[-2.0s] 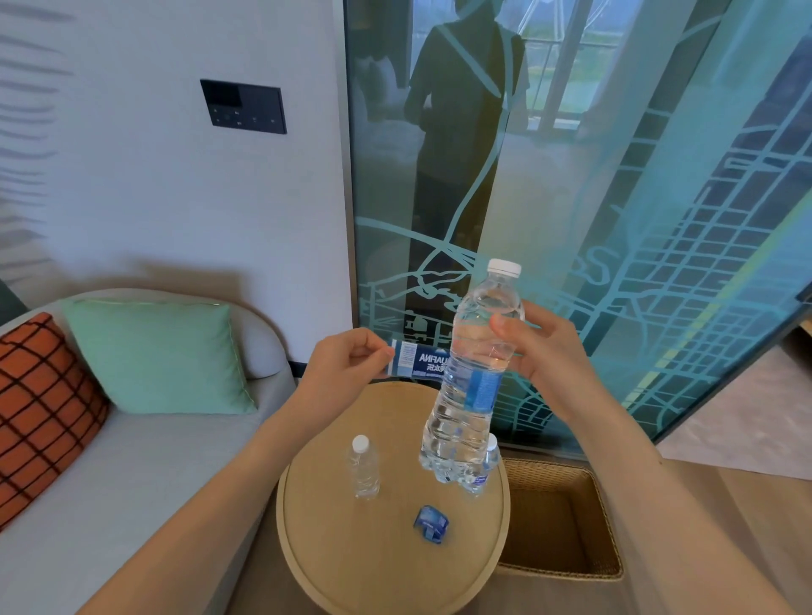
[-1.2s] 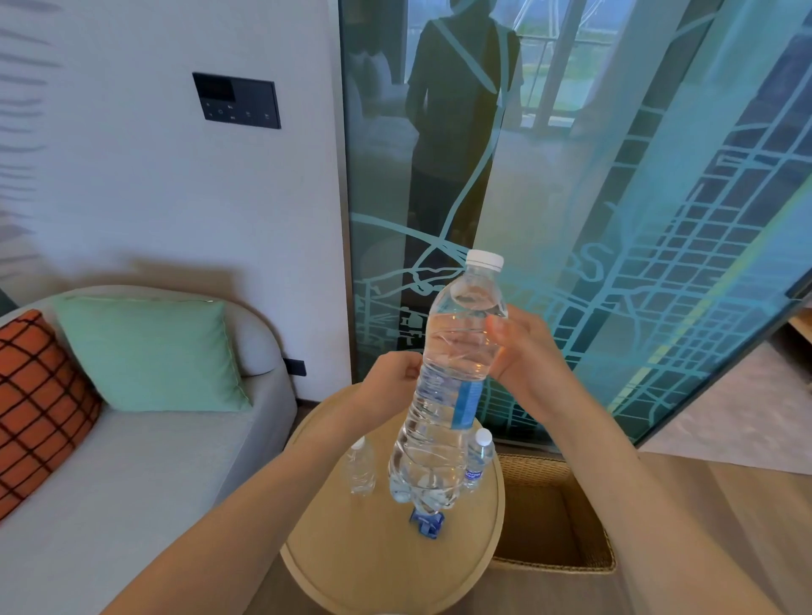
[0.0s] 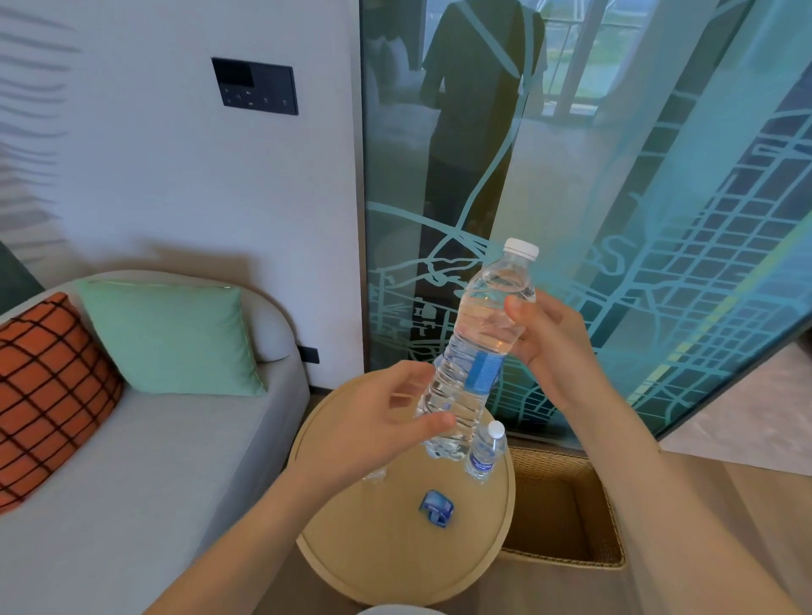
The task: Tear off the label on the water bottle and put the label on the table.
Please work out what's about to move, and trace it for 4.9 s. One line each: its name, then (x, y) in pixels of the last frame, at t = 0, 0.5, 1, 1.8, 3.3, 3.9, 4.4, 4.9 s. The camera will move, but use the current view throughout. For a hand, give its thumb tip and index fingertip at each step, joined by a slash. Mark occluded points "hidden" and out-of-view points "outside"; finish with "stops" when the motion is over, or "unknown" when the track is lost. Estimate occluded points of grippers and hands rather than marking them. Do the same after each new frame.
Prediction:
clear water bottle with white cap: (476, 353) (470, 358) (438, 358) (415, 357) (415, 366) (408, 370) (394, 377) (392, 421)
blue plastic bottle label: (480, 370) (476, 376) (469, 382) (443, 374) (426, 393) (448, 398) (479, 397) (463, 445)
left hand: (455, 417)/(439, 367) (471, 431)/(458, 384) (443, 430)/(442, 392) (430, 412)/(425, 378) (426, 420)/(423, 397) (420, 422)/(421, 402) (410, 438)/(400, 400) (395, 493)/(381, 443)
right hand: (501, 299)/(490, 288) (483, 306)/(480, 294) (461, 348)/(466, 318) (447, 370)/(442, 372) (428, 410)/(426, 413) (444, 401)/(437, 399) (489, 389)/(484, 383) (471, 430)/(468, 430)

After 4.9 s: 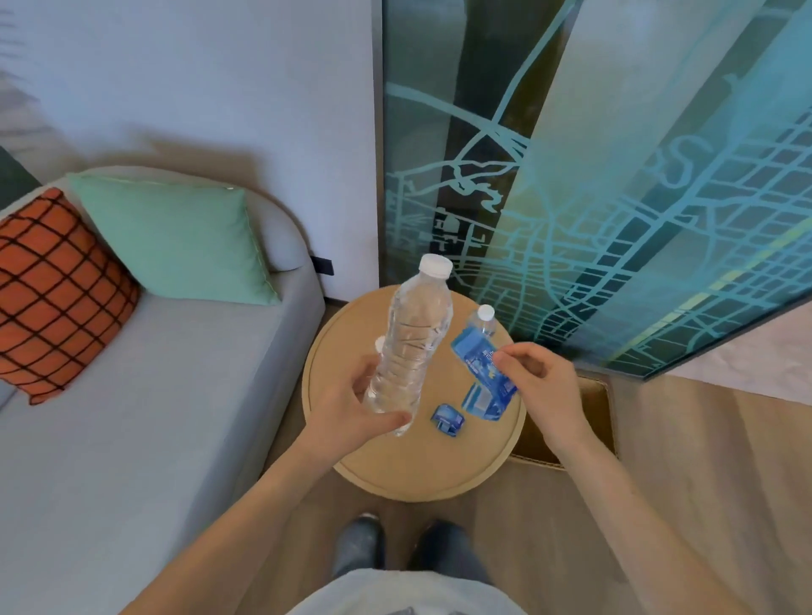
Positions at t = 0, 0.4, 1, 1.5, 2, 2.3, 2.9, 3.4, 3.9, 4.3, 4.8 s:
clear water bottle with white cap: (410, 345) (384, 396) (375, 409) (373, 413) (369, 417) (370, 409) stops
blue plastic bottle label: (485, 372) (454, 420) stops
left hand: (410, 416)/(397, 366) (397, 445)/(374, 413) (384, 437)/(363, 416) (383, 434)/(364, 409) (384, 431)/(364, 410) (359, 433)/(349, 410) (384, 437)/(385, 407) (427, 456)/(431, 427) (458, 406)/(454, 388) (458, 381)/(455, 362) (449, 395)/(442, 382)
right hand: (495, 357)/(492, 357) (461, 401)/(461, 403) (456, 403)/(458, 400) (451, 415)/(452, 406) (442, 418)/(449, 400) (442, 408)/(444, 401) (454, 428)/(459, 413) (498, 456)/(505, 439) (517, 399)/(545, 370) (497, 373)/(532, 341) (489, 376)/(514, 355)

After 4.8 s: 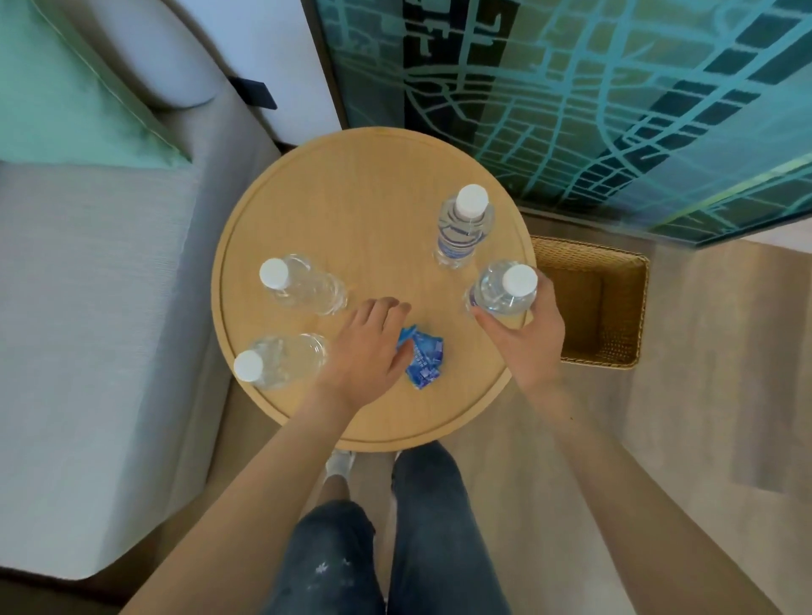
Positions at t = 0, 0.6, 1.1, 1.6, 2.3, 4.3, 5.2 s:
clear water bottle with white cap: (501, 290) (539, 308) (694, 280) hidden hidden hidden hidden
blue plastic bottle label: (478, 298) (510, 322) (594, 303) (508, 457) hidden hidden hidden
left hand: (407, 339)/(400, 312) (400, 343)/(397, 307) (373, 356)/(379, 274) (167, 485)/(222, 287) unknown
right hand: (475, 306)/(522, 268) (524, 308)/(560, 272) (695, 206)/(810, 96) unknown

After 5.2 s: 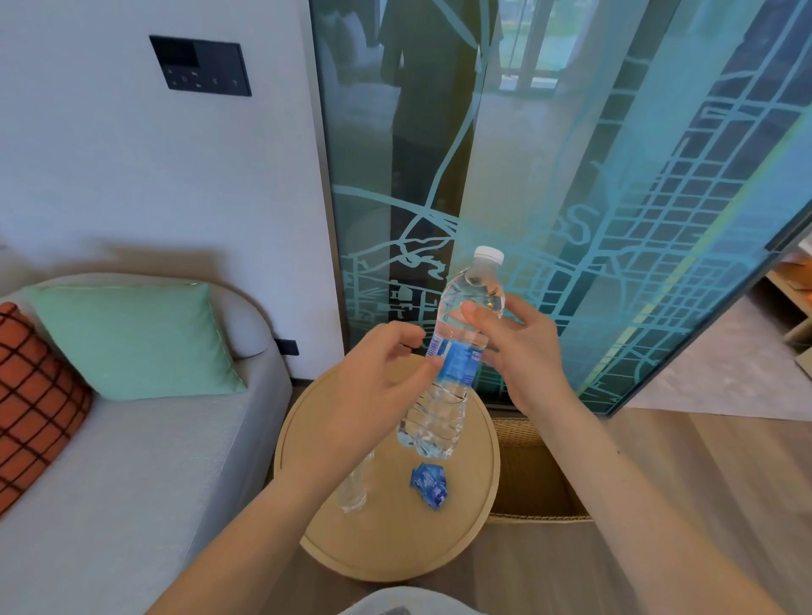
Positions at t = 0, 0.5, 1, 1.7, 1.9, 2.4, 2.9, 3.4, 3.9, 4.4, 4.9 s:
clear water bottle with white cap: (457, 353) (459, 357) (460, 359) (458, 360) (455, 364) (451, 364) (456, 360) (459, 357) (466, 356) (471, 360) (464, 366)
blue plastic bottle label: (454, 360) (454, 367) (455, 376) (451, 376) (451, 379) (449, 379) (453, 373) (456, 366) (452, 360) (446, 360) (447, 367)
left hand: (441, 358)/(432, 339) (458, 355)/(443, 355) (437, 357)/(436, 363) (442, 372)/(439, 358) (437, 370)/(433, 368) (433, 370)/(428, 372) (430, 360)/(435, 354) (425, 351)/(435, 355) (408, 341)/(418, 346) (389, 336)/(397, 345) (395, 346)/(403, 353)
right hand: (460, 309)/(474, 295) (460, 315)/(479, 301) (457, 324)/(476, 311) (454, 324)/(487, 306) (447, 328)/(485, 306) (441, 329)/(483, 305) (456, 321)/(491, 306) (460, 318)/(486, 301) (474, 313)/(493, 296) (489, 309)/(479, 297) (485, 311)/(464, 307)

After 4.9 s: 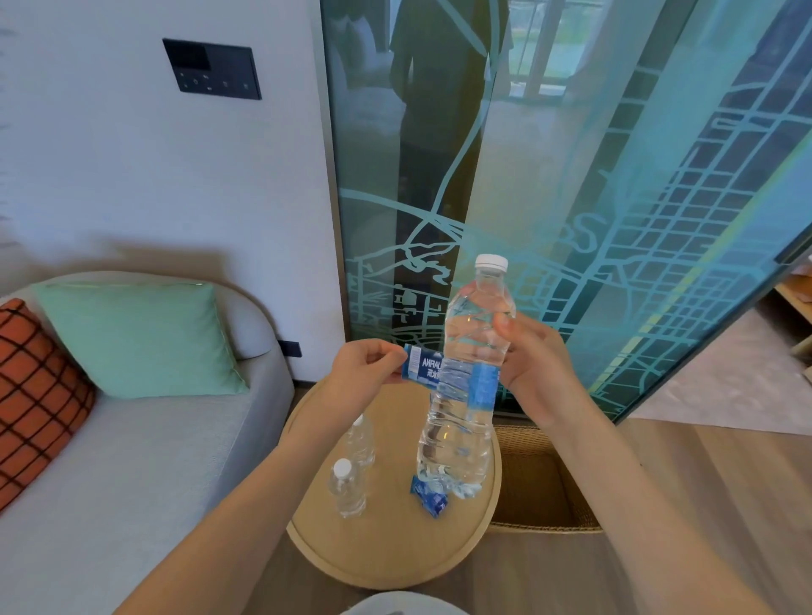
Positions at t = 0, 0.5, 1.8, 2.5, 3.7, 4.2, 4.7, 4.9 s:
clear water bottle with white cap: (468, 375) (464, 367) (468, 360) (459, 358) (427, 362) stops
blue plastic bottle label: (450, 375) (452, 374) (474, 373) (466, 373) (459, 376) (447, 381) stops
left hand: (399, 352)/(406, 359) (409, 363)/(412, 379) (438, 368)/(431, 355) (471, 407)/(462, 378) (433, 401)/(435, 384) (430, 399)/(429, 389) stops
right hand: (491, 320)/(469, 315) (489, 312)/(468, 306) (481, 311)/(477, 298) (466, 306)/(465, 297) (456, 361)/(454, 358) (448, 369)/(443, 366) stops

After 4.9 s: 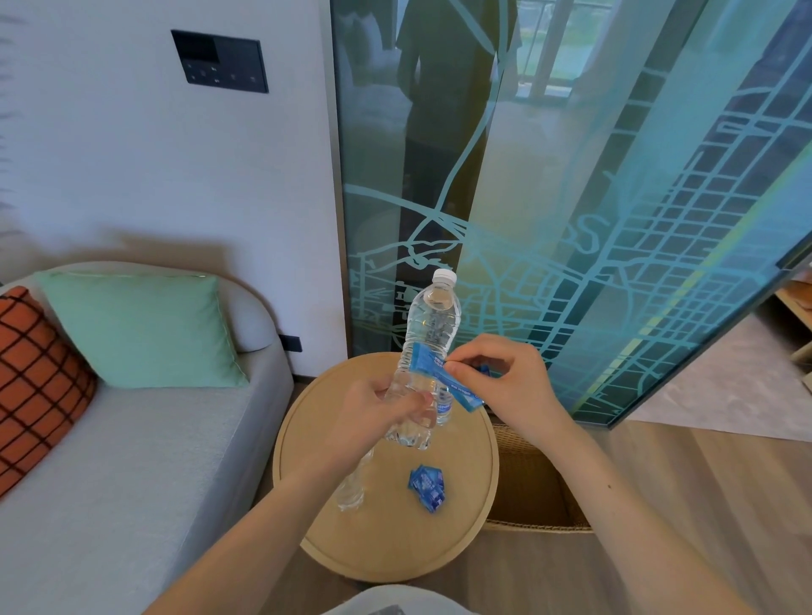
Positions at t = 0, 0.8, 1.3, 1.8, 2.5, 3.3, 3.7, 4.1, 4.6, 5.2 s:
clear water bottle with white cap: (424, 359) (414, 353) (419, 368) (431, 432) (405, 458) (412, 467) (404, 487) (399, 497) (398, 497) (394, 483)
blue plastic bottle label: (447, 375) (484, 363) (491, 396) (481, 469) (448, 475) stops
left hand: (428, 390)/(428, 383) (427, 397)/(425, 377) (435, 425)/(427, 389) (439, 484)/(430, 444) (412, 501)/(404, 465) (413, 506)/(402, 470) (408, 515)/(397, 476) (399, 514)/(397, 477) (399, 527)/(385, 483) (375, 493)/(374, 474)
right hand: (450, 367)/(445, 364) (486, 340)/(486, 334) (493, 370)/(489, 366) (479, 443)/(480, 440) (442, 451)/(438, 447) (452, 456)/(449, 451) (446, 457)/(444, 453) (432, 473)/(437, 457) (439, 482)/(442, 463) (447, 469)/(449, 449)

